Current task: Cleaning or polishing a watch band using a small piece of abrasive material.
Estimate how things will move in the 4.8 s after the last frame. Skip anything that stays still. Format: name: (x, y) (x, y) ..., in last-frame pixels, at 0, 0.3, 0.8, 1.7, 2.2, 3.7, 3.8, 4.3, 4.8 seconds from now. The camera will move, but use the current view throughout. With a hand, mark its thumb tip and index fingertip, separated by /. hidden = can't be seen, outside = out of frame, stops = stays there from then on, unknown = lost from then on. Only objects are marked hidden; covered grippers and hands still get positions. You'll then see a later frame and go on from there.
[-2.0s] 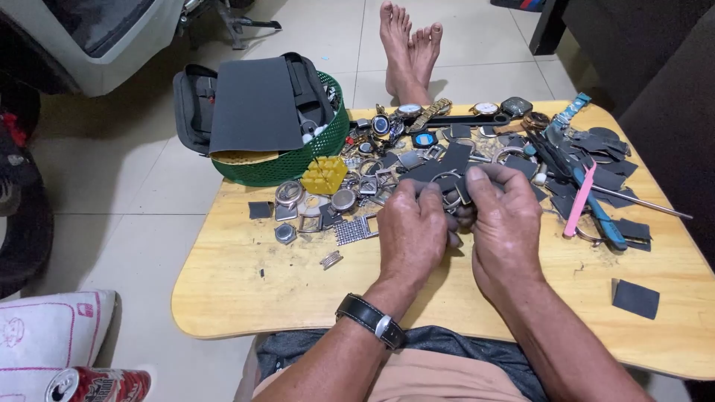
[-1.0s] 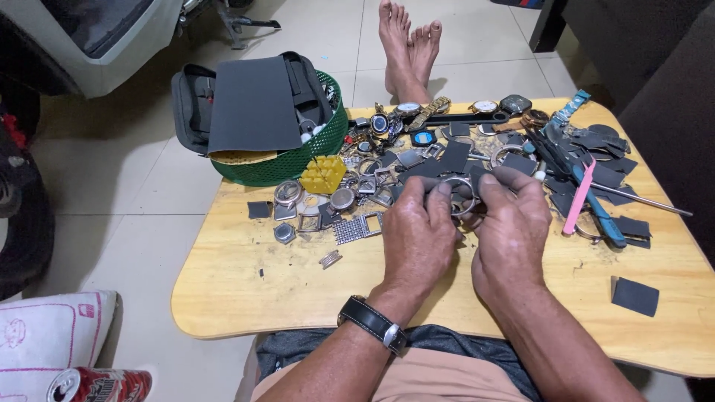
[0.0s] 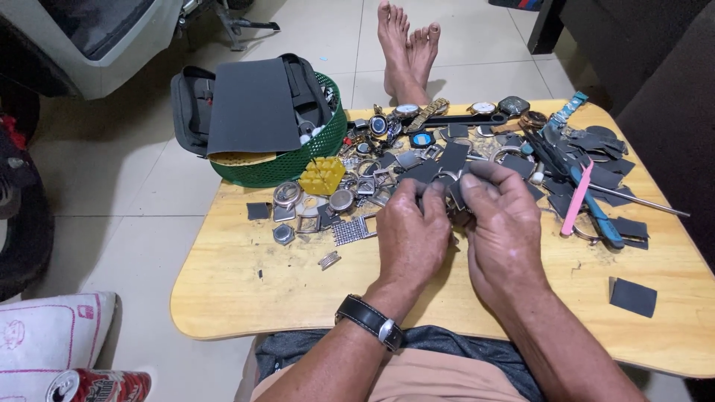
round silver watch case: (447, 191) (458, 194) (449, 191) (444, 197) (450, 194) (436, 190) (444, 192) (444, 195) (431, 191)
small dark sandpaper piece: (457, 193) (474, 184) (468, 185) (457, 189) (467, 188) (444, 191) (462, 188) (470, 183) (441, 206)
left hand: (434, 190)/(441, 197) (448, 188)/(452, 189) (435, 181)/(439, 180) (426, 189)/(432, 183) (428, 185)/(438, 177) (413, 181)/(420, 173) (426, 187)/(432, 180) (425, 190)/(432, 186) (411, 187)/(417, 184)
right hand: (467, 178)/(474, 163) (485, 174)/(491, 164) (475, 173)/(470, 166) (464, 174)/(469, 166) (465, 176)/(464, 172) (455, 182)/(464, 172) (470, 177)/(474, 168) (483, 172)/(486, 161) (441, 191)/(456, 168)

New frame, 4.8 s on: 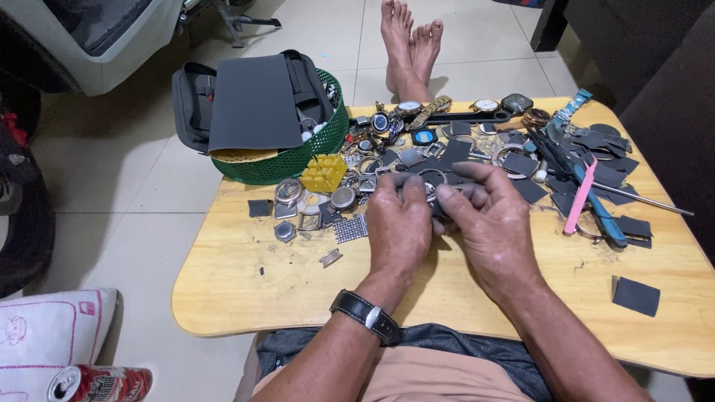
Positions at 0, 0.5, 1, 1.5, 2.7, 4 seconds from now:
round silver watch case: (431, 189) (442, 196) (451, 197) (455, 200) (452, 202) (456, 197)
small dark sandpaper piece: (441, 204) (449, 186) (460, 186) (461, 189) (454, 203) (475, 187)
left hand: (411, 185)/(417, 182) (423, 192)/(430, 189) (432, 191)/(440, 191) (440, 191)/(446, 192) (429, 190)/(438, 192) (393, 131)/(385, 125)
right hand: (441, 189)/(456, 166) (455, 181)/(463, 165) (466, 175)/(471, 164) (462, 174)/(473, 160) (459, 190)/(466, 170) (477, 172)/(481, 167)

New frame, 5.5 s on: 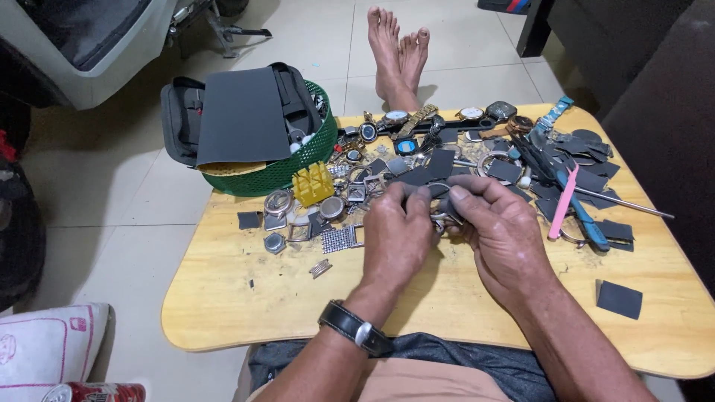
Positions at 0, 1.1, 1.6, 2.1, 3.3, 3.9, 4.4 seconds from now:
round silver watch case: (440, 205) (452, 212) (449, 210) (451, 215) (447, 217) (445, 217) (457, 225)
left hand: (422, 198)/(430, 200) (444, 215)/(450, 207) (441, 216)/(443, 211) (436, 210)/(451, 220) (435, 204)/(455, 220) (425, 201)/(444, 217) (445, 222)/(460, 224)

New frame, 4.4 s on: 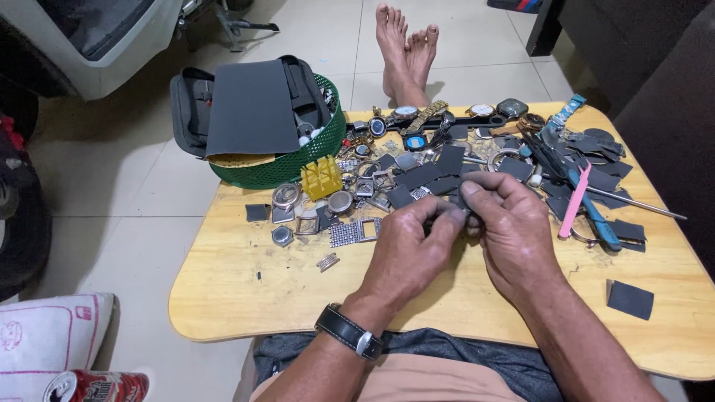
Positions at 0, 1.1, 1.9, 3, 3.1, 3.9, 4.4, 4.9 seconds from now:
round silver watch case: (463, 218) (450, 207) (445, 205) (455, 216) (455, 218) (448, 217) (454, 218) (453, 211)
left hand: (451, 214)/(466, 217) (436, 203)/(455, 212) (422, 184)/(440, 198) (435, 194)/(445, 210) (438, 194)/(445, 213) (428, 192)/(440, 206) (433, 199)/(450, 204) (432, 198)/(445, 206)
right hand: (466, 185)/(466, 173) (458, 189)/(459, 178) (464, 186)/(468, 170) (464, 187)/(469, 176) (460, 190)/(465, 176) (456, 195)/(459, 182) (461, 190)/(469, 180) (466, 185)/(473, 177)

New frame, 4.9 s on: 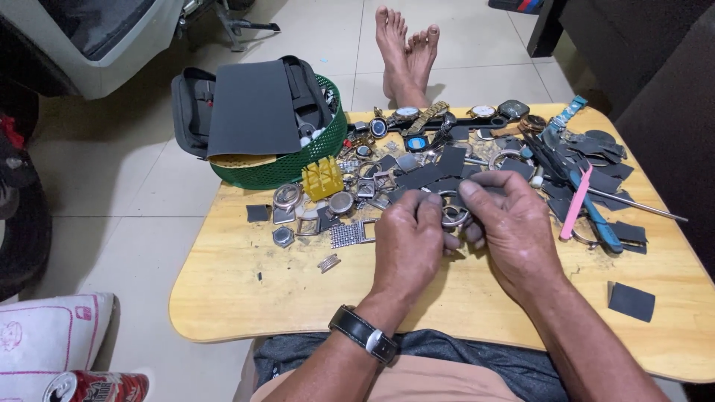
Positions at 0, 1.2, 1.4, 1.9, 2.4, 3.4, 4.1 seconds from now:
left hand: (433, 199)/(445, 208) (425, 201)/(432, 190) (427, 197)/(429, 192) (438, 201)/(448, 192) (426, 199)/(436, 192) (431, 193)/(434, 198) (436, 196)/(441, 195)

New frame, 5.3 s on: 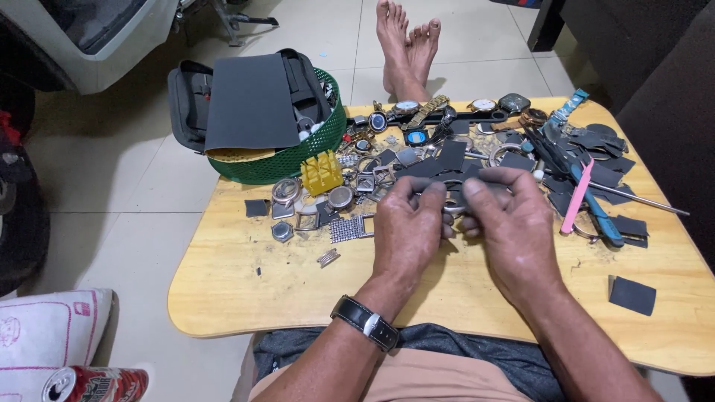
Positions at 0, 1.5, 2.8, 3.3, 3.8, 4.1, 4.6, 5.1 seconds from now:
small dark sandpaper piece: (466, 195) (462, 205) (475, 183) (448, 207) (472, 179) (465, 189) (461, 197) (459, 200)
right hand: (471, 185)/(480, 173) (471, 192)/(474, 179) (483, 180)/(491, 171) (451, 195)/(472, 174) (478, 176)/(488, 167) (472, 179)/(482, 170) (467, 186)/(472, 170) (469, 188)/(470, 176)

